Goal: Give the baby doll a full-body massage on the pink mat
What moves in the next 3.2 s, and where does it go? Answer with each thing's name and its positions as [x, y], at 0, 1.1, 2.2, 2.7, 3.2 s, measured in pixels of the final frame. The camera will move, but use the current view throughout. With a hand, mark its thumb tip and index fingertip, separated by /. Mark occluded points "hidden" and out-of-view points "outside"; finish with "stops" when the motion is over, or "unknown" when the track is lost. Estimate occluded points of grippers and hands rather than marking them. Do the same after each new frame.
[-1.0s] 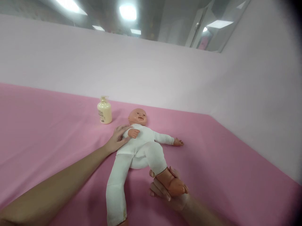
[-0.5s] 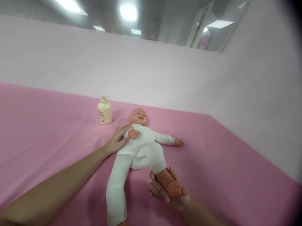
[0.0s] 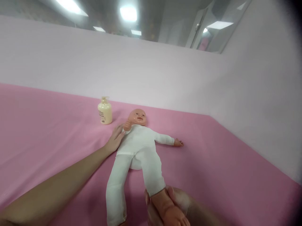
left hand: [124, 130]/[128, 125] [124, 129]/[127, 125] [128, 135]/[129, 126] [124, 128]/[124, 123] [125, 130]/[121, 123]

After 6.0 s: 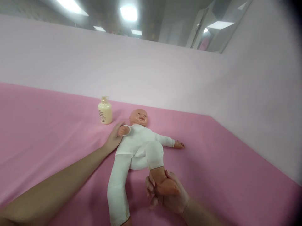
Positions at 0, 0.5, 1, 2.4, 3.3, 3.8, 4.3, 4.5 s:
left hand: [125, 132]/[125, 122] [122, 126]/[122, 124] [126, 130]/[128, 127] [124, 130]/[125, 125] [124, 130]/[125, 126] [123, 136]/[134, 132] [124, 136]/[133, 129] [127, 133]/[130, 126]
right hand: [163, 168]/[155, 186] outside outside [166, 193]/[149, 204] outside [160, 168]/[154, 187] [160, 168]/[153, 186] [164, 175]/[155, 195]

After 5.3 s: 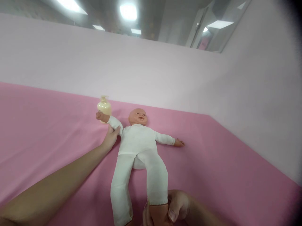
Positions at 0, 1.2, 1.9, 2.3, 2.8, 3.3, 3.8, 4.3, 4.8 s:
left hand: [120, 126]/[117, 120] [122, 136]/[133, 127] [125, 130]/[126, 125] [120, 126]/[118, 121] [122, 128]/[123, 123] [122, 137]/[132, 130] stops
right hand: [176, 220]/[152, 225] [160, 165]/[155, 181] [167, 195]/[154, 209] [166, 215]/[149, 212] [171, 205]/[156, 217] [160, 165]/[156, 182] [159, 165]/[154, 182] stops

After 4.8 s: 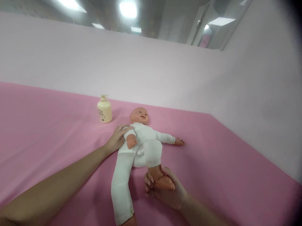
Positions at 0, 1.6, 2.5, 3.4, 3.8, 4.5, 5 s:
left hand: [122, 136]/[133, 128] [125, 129]/[127, 126] [125, 130]/[126, 126] [118, 126]/[118, 123] [127, 135]/[133, 129] [117, 124]/[115, 121] [115, 123]/[115, 121]
right hand: [159, 164]/[154, 182] [182, 200]/[166, 220] [167, 173]/[155, 194] [168, 218]/[153, 216] [159, 163]/[152, 177] [166, 192]/[150, 209] [163, 163]/[142, 184]

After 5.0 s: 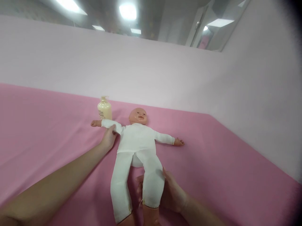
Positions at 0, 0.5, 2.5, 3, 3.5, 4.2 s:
left hand: [115, 124]/[116, 122] [118, 124]/[121, 125] unknown
right hand: [162, 163]/[141, 184] [152, 171]/[146, 164] [160, 132]/[164, 123] [155, 139]/[149, 131] [155, 137]/[150, 132] [169, 130]/[168, 126]

